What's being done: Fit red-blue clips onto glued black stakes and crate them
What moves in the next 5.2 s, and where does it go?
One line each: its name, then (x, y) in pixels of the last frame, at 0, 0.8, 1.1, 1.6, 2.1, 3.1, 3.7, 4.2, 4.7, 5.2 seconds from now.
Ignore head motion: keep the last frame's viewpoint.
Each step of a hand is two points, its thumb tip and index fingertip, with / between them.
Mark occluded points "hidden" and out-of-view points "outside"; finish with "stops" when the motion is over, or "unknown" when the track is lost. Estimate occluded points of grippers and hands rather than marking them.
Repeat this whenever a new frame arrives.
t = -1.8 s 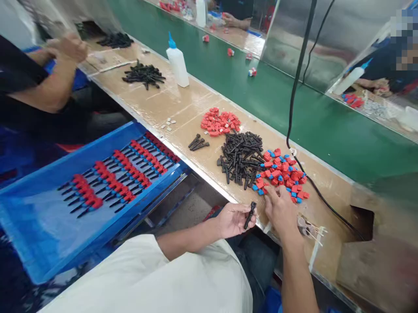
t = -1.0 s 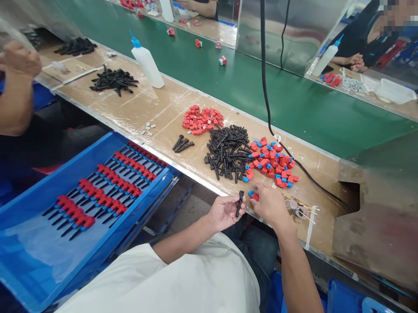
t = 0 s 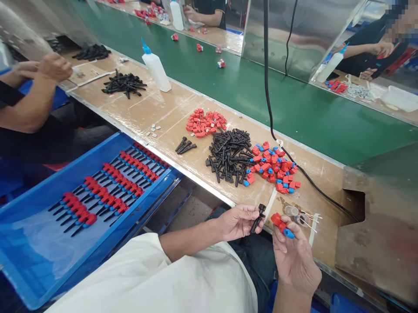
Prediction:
black plastic stake: (258, 219) (261, 227) (260, 224) (263, 234) (266, 238) (274, 242) (274, 266) (282, 295) (296, 292) (299, 279)
red and blue clip: (281, 225) (275, 234) (271, 232) (278, 236) (279, 240) (277, 253) (272, 275) (278, 308) (296, 307) (300, 293)
left hand: (260, 216)/(262, 218) (265, 222)/(268, 223) (264, 221)/(264, 223) (269, 235)/(266, 236) (271, 244)/(262, 240) (274, 247)/(263, 245) (263, 269)/(278, 265) (265, 299)/(282, 301) (277, 303)/(288, 281) (286, 295)/(286, 265)
right hand: (300, 237)/(288, 226) (279, 231)/(277, 221) (275, 230)/(270, 223) (278, 238)/(277, 230) (278, 240)/(276, 233) (266, 260)/(278, 236) (263, 282)/(276, 280) outside (292, 308)/(295, 296) (295, 292)/(301, 277)

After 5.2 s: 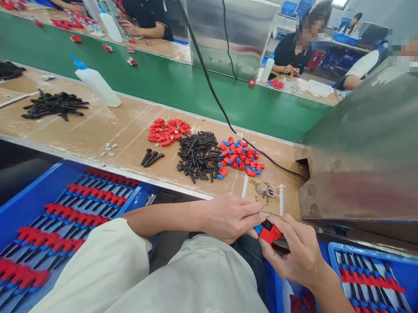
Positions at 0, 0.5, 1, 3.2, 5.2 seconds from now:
black plastic stake: (266, 224) (278, 237) (275, 234) outside hidden
red and blue clip: (267, 233) (278, 245) (276, 242) outside hidden
left hand: (258, 238)/(258, 220) (269, 245)/(269, 229) (269, 246)/(267, 228) (315, 274)/(321, 285) (188, 139)/(191, 137)
right hand: (266, 235)/(264, 220) (276, 244)/(277, 233) (273, 243)/(274, 229) outside unknown

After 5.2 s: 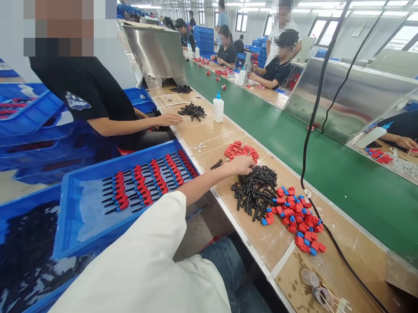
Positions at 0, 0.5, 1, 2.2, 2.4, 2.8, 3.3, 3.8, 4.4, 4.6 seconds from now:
black plastic stake: hidden hidden (282, 253) (286, 282) (292, 291) (299, 305) (300, 310) (294, 311) stops
thin wooden glue swab: hidden hidden (334, 302) outside outside outside outside (324, 311) (319, 310) outside
left hand: (249, 171)/(252, 170) (260, 175)/(264, 174) (287, 240)/(291, 241) (297, 280)/(293, 285) (301, 290)/(297, 293) (312, 303)/(303, 307) (311, 310)/outside outside/(297, 312) (308, 312)/outside (304, 306)/outside

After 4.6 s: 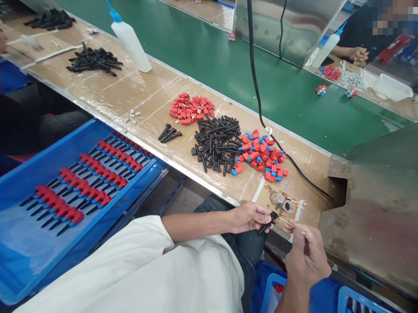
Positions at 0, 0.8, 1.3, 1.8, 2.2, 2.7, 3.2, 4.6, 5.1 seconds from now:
black plastic stake: (268, 223) (266, 220) (272, 220) (273, 221) (269, 223) (269, 222) (266, 216) (226, 191) (227, 190)
thin wooden glue swab: (289, 224) (297, 207) (303, 215) (293, 220) (288, 220) (287, 223) (305, 217) (293, 205) (293, 205)
left hand: (274, 220)/(274, 223) (273, 217)/(273, 219) (279, 217)/(277, 218) (280, 218)/(278, 220) (278, 221)/(273, 221) (276, 220)/(273, 220) (272, 214)/(269, 215) (225, 185)/(230, 184) (227, 184)/(231, 182)
right hand: (294, 230)/(291, 226) (302, 212)/(300, 207) (312, 220)/(310, 218) (302, 224)/(301, 219) (292, 223)/(291, 218) (293, 229)/(291, 225) (311, 223)/(308, 215) (247, 174)/(250, 169) (243, 173)/(246, 165)

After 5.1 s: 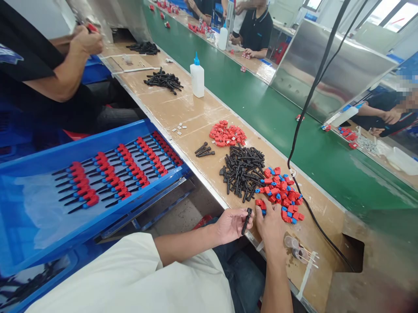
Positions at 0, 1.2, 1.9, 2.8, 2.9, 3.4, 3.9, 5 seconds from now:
black plastic stake: (246, 222) (256, 235) (255, 242) (257, 244) (258, 246) (262, 267) (257, 291) outside
red and blue clip: (261, 207) (271, 235) (264, 238) (257, 253) (258, 253) (260, 276) (253, 302) outside
left hand: (247, 216)/(250, 215) (263, 234)/(260, 232) (264, 243)/(255, 241) (260, 252)/(251, 250) (261, 253)/(253, 251) (253, 283)/(257, 260) (248, 308)/(249, 296) outside
right hand: (259, 207)/(263, 200) (273, 236)/(269, 226) (266, 240)/(263, 231) (256, 259)/(257, 243) (256, 259)/(258, 244) (257, 273)/(262, 264) (247, 305)/(251, 299) outside

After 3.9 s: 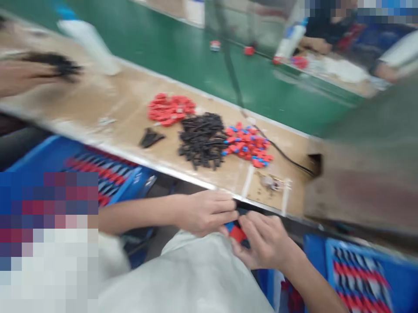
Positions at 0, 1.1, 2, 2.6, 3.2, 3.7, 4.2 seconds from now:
black plastic stake: (238, 223) outside hidden hidden hidden hidden hidden
red and blue clip: (236, 232) outside hidden hidden hidden hidden hidden
black plastic stake: hidden hidden hidden hidden hidden (238, 179) (250, 191)
left hand: (230, 238)/(235, 229) (259, 267)/(265, 260) (252, 234)/(261, 236) (213, 141)/(218, 140) (214, 141)/(217, 138) (244, 172)/(247, 175) (255, 188)/(257, 191)
right hand: (232, 236)/(234, 231) outside unknown

